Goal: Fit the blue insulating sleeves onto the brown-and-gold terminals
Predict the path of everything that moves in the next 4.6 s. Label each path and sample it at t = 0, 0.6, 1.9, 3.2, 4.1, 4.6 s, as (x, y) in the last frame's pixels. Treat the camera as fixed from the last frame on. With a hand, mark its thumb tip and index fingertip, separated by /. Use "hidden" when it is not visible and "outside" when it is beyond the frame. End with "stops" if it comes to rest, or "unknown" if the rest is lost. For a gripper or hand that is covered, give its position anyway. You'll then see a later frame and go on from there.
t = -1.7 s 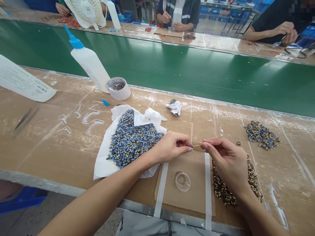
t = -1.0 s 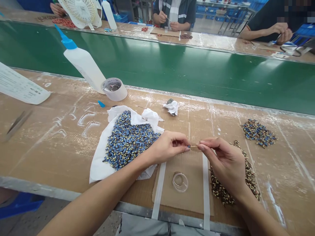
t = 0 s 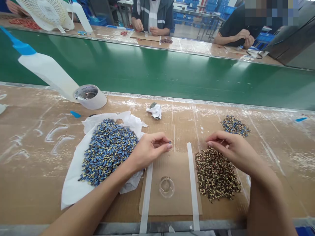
small blue-and-yellow sleeve: (171, 144) (171, 145) (175, 150) (172, 156) (175, 150) (175, 153)
small brown-and-gold terminal: hidden hidden (178, 147) (175, 154) (177, 147) (178, 151)
left hand: (172, 147)/(171, 147) (172, 147)/(171, 148) (175, 152)/(176, 157) (171, 157)/(168, 162) (174, 152)/(173, 158) (172, 153)/(168, 161)
right hand: (205, 146)/(203, 148) (204, 152)/(204, 156) (180, 150)/(177, 148) (176, 156)/(178, 160) (180, 151)/(179, 152) (178, 153)/(180, 157)

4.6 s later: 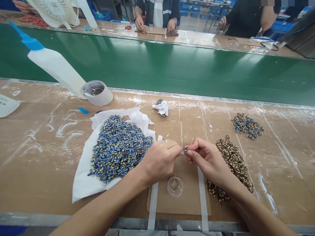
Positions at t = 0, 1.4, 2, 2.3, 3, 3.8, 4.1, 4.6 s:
thin wooden toothpick: (175, 181) (175, 181) (175, 181) (175, 181) hidden hidden (186, 172) (189, 150)
small blue-and-yellow sleeve: hidden hidden hidden (141, 134) (175, 149) (180, 153) stops
right hand: (187, 151)/(189, 155) (246, 120)/(245, 121) (233, 123)/(229, 123) (222, 127)/(218, 127) (173, 181)/(174, 181) (178, 185)/(180, 189) (190, 165)/(190, 167) (195, 150)/(195, 150)

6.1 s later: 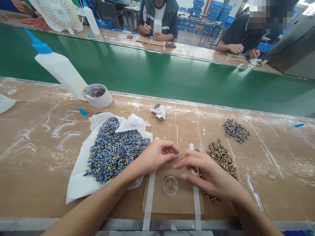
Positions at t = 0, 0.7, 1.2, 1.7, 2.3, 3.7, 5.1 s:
small brown-and-gold terminal: hidden (198, 146) (185, 147) (184, 148) (183, 152) (184, 151) (182, 149)
left hand: (178, 157)/(181, 156) (178, 156)/(180, 155) (180, 152)/(184, 152) (179, 151)/(180, 153) (178, 153)/(178, 158) (178, 155)/(176, 161) (175, 152)/(174, 156)
right hand: (186, 173)/(179, 169) (198, 148)/(195, 147) (187, 149)/(185, 147) (186, 152)/(185, 152) (185, 155)/(186, 159) (184, 153)/(186, 157) (183, 151)/(184, 156)

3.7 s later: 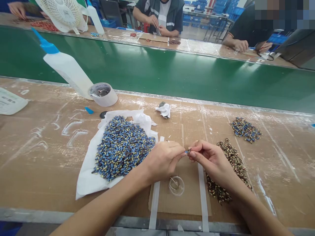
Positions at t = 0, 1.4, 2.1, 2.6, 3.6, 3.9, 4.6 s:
small blue-and-yellow sleeve: hidden hidden hidden hidden (158, 139) (172, 147) (182, 148)
left hand: (184, 154)/(182, 161) (180, 152)/(179, 156) (131, 133)/(129, 137) (136, 140)/(134, 140) (157, 139)/(162, 137) (170, 146)/(175, 148) (182, 149)/(188, 139)
right hand: (190, 153)/(192, 157) (189, 150)/(190, 155) (254, 123)/(253, 123) (232, 126)/(228, 125) (207, 135)/(204, 134) (196, 142)/(193, 142) (186, 149)/(184, 150)

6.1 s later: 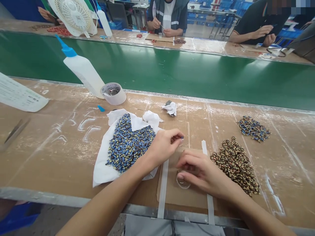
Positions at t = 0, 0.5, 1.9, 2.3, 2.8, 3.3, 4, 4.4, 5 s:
thin wooden toothpick: (183, 176) (185, 178) (194, 144) (193, 144) (186, 178) (186, 175) stops
small blue-and-yellow sleeve: (182, 138) (185, 141) (189, 146) stops
small brown-and-gold terminal: hidden hidden hidden hidden hidden hidden (227, 137) (223, 135) (197, 142)
left hand: (182, 140)/(185, 140) (186, 144)/(188, 143) (189, 150)/(191, 149) (188, 150)/(192, 151) (188, 149)/(190, 149) (189, 148)/(190, 148) (189, 148)/(190, 148) (189, 148)/(190, 148) (191, 147)/(192, 148)
right hand: (179, 175)/(180, 174) (185, 176)/(186, 181) (198, 145)/(197, 144) (197, 145)/(197, 146) (193, 179)/(190, 180) (230, 136)/(228, 136) (229, 138)/(229, 140) (224, 135)/(224, 136) (199, 143)/(195, 141)

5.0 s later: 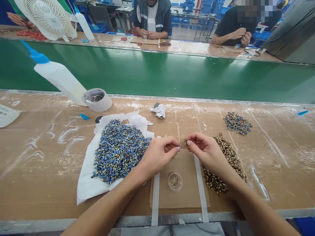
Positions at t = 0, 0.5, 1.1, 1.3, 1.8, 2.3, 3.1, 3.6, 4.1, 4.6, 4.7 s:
left hand: (180, 149)/(182, 150) (180, 147)/(183, 148) (179, 147)/(182, 148) (179, 146)/(180, 148) (179, 146)/(179, 149) (180, 147)/(180, 150) (179, 148)/(177, 153) (179, 148)/(178, 152) (178, 149)/(178, 155) (182, 148)/(182, 152) (183, 148)/(184, 149)
right hand: (188, 144)/(184, 142) (185, 147)/(181, 145) (185, 146)/(181, 144) (185, 145)/(183, 143) (184, 145)/(183, 143) (185, 146)/(185, 148) (184, 145)/(184, 148) (184, 148)/(186, 150) (184, 149)/(187, 154) (186, 148)/(188, 150) (187, 147)/(189, 149)

